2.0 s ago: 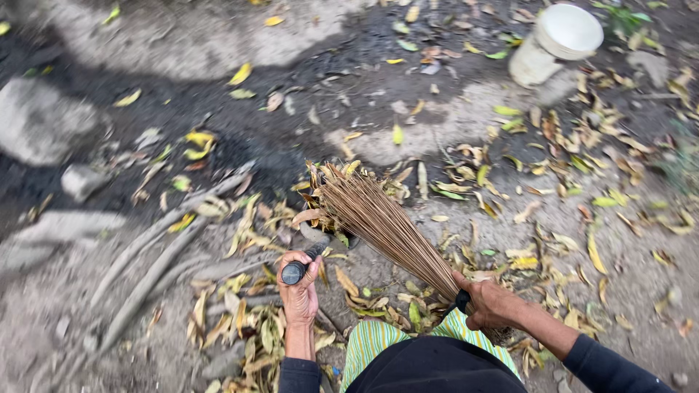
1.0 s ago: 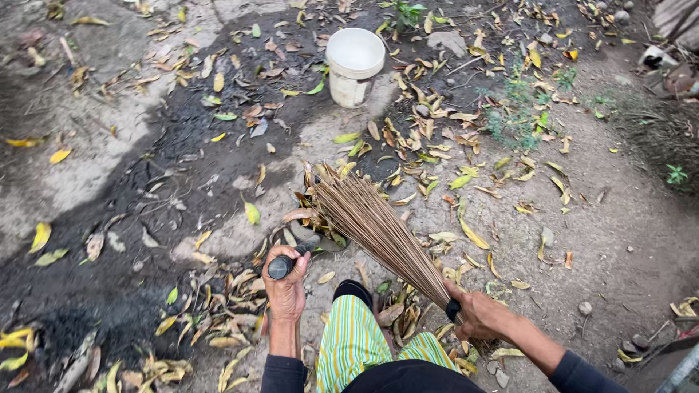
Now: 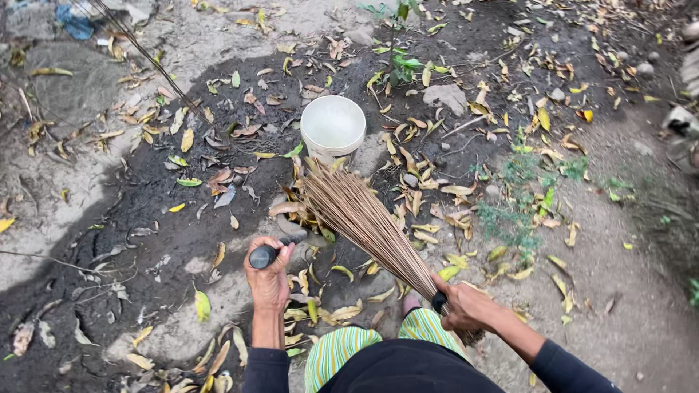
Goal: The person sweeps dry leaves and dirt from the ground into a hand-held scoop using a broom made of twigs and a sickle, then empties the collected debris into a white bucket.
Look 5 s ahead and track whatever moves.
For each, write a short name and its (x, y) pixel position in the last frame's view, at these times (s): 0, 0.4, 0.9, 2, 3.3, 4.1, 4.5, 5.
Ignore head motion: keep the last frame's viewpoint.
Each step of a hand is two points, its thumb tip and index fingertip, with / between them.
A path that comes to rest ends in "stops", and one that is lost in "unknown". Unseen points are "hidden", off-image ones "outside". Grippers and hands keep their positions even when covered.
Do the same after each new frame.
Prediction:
twig broom with black band: (369, 227) (386, 168) (414, 128) (480, 121) (461, 128) (340, 221) (277, 323) outside
gray long-handled dustpan scoop: (291, 227) (320, 149) (364, 97) (412, 114) (397, 121) (329, 294) outside outside
left hand: (290, 252)/(273, 246) (322, 163)/(306, 155) (381, 104)/(370, 96) (463, 98)/(468, 94) (423, 109)/(419, 93) (320, 302)/(312, 309) outside outside
right hand: (452, 324)/(439, 271) (465, 250)/(454, 206) (489, 184)/(474, 158) (549, 141)/(531, 132) (544, 129)/(519, 118) (415, 193)/(402, 200) (348, 255)/(347, 263) outside

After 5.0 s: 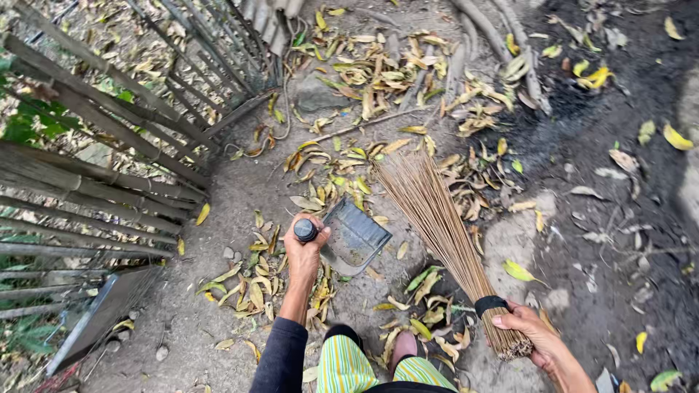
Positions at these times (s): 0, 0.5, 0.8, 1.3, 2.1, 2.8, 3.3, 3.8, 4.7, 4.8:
twig broom with black band: (441, 229) (393, 177) (374, 137) (359, 104) (332, 46) outside (324, 18) (292, 6) outside outside
gray long-handled dustpan scoop: (345, 236) (289, 201) (272, 162) (272, 120) (254, 76) (246, 64) (252, 62) (249, 53) (256, 57) (259, 58)
left hand: (330, 232)/(317, 227) (274, 174)/(263, 172) (263, 147)/(250, 146) (259, 123)/(247, 121) (253, 83)/(244, 79) (243, 77)/(234, 73) (239, 68)/(230, 65) (242, 56)/(234, 52) (251, 59)/(242, 57) (253, 61)/(244, 59)
right hand: (494, 314)/(489, 310) (432, 241)/(432, 241) (419, 204)/(416, 202) (403, 149)/(409, 149) (368, 85)/(375, 83) (365, 4)/(370, 4) (367, 28)/(367, 25) (313, 27)/(316, 28) outside outside

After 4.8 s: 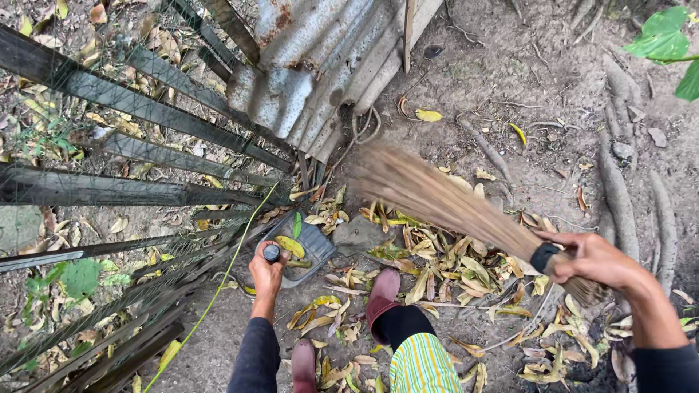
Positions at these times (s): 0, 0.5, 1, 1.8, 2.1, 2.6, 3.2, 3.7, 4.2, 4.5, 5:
twig broom with black band: (459, 214) (483, 166) (466, 151) (467, 192) (572, 187) (491, 219) (381, 254) (334, 258) (349, 221) (320, 299) (301, 274)
gray long-handled dustpan scoop: (297, 249) (295, 247) (296, 248) (294, 250) (292, 248) (292, 249) (284, 247) (275, 254) (261, 280) (249, 289) (236, 293)
left hand: (287, 254)/(275, 247) (289, 252)/(279, 246) (290, 255)/(279, 249) (290, 257)/(280, 250) (288, 256)/(276, 251) (286, 259)/(278, 252) (289, 254)/(280, 246) (293, 260)/(284, 250) (268, 297)/(263, 286) (262, 300)/(256, 289) (253, 302)/(249, 293)
right hand: (545, 272)/(532, 238) (520, 216)/(524, 205) (501, 191)/(501, 188) (514, 246)/(505, 224) (595, 275)/(613, 244) (550, 308)/(556, 275) (437, 345)/(435, 297) (359, 338)/(362, 321) (385, 288)/(386, 264) (375, 360)/(370, 319) (325, 339)/(330, 306)

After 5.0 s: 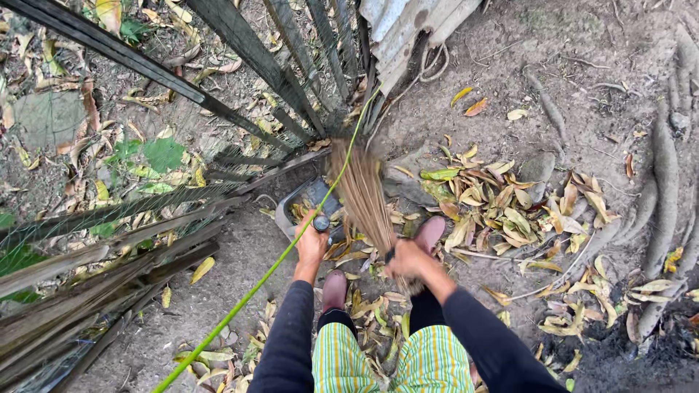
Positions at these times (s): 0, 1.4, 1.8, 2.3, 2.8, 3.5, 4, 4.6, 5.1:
twig broom with black band: (369, 207) (354, 245) (404, 224) (409, 222) (364, 259) (337, 273) (345, 266) (411, 277) (411, 279)
gray long-handled dustpan scoop: (309, 214) (293, 232) (294, 233) (285, 249) (279, 253) (263, 259) (279, 250) (298, 247) (305, 247)
left hand: (323, 225)/(321, 216) (319, 243)/(310, 234) (313, 254)/(306, 243) (302, 286)/(299, 276) (281, 282)/(276, 272) (271, 277)/(266, 266) (290, 278)/(287, 268) (306, 278)/(308, 269) (307, 276)/(307, 268)
right hand: (389, 269)/(392, 242) (383, 306)/(382, 286) (411, 287)/(416, 278) (435, 294)/(442, 265) (421, 335)/(418, 296) (413, 332)/(406, 292) (368, 342)/(375, 314) (395, 337)/(398, 337) (427, 375)/(440, 336)

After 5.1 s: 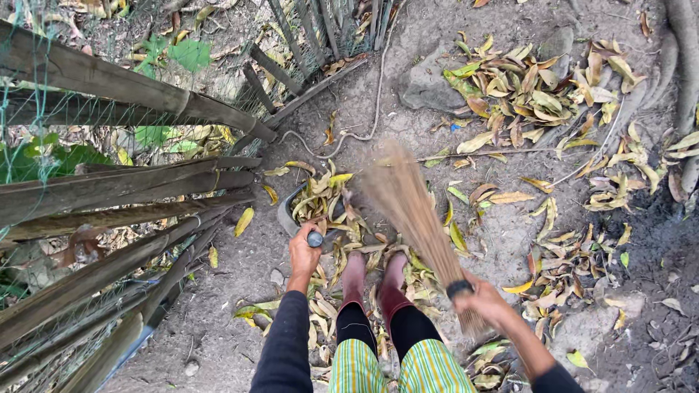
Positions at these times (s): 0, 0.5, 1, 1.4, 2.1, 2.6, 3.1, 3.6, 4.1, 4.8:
twig broom with black band: (421, 223) (352, 263) (418, 275) (532, 379) outside outside outside outside outside outside
gray long-handled dustpan scoop: (310, 214) (305, 222) (393, 212) (584, 317) outside outside outside outside outside outside
left hand: (318, 242)/(316, 233) (320, 244)/(320, 237) (382, 260)/(375, 253) (540, 342)/(542, 326) outside outside outside outside outside outside
right hand: (456, 306)/(460, 270) (376, 350)/(385, 305) outside/(436, 356) outside outside outside outside outside outside outside

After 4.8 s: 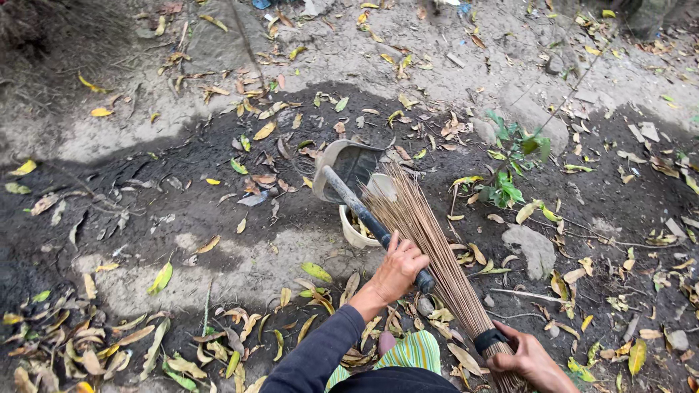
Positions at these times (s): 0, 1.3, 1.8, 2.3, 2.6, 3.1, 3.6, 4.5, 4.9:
twig broom with black band: (439, 257) (223, 296) (112, 336) outside outside outside outside outside outside
gray long-handled dustpan scoop: (349, 186) outside outside outside outside outside outside outside outside
left hand: (417, 266)/(424, 266) outside outside outside outside outside outside outside outside
right hand: (492, 360)/(493, 325) (300, 314)/(298, 310) (199, 328)/(205, 327) (70, 376)/(79, 380) outside/(29, 390) outside outside outside outside

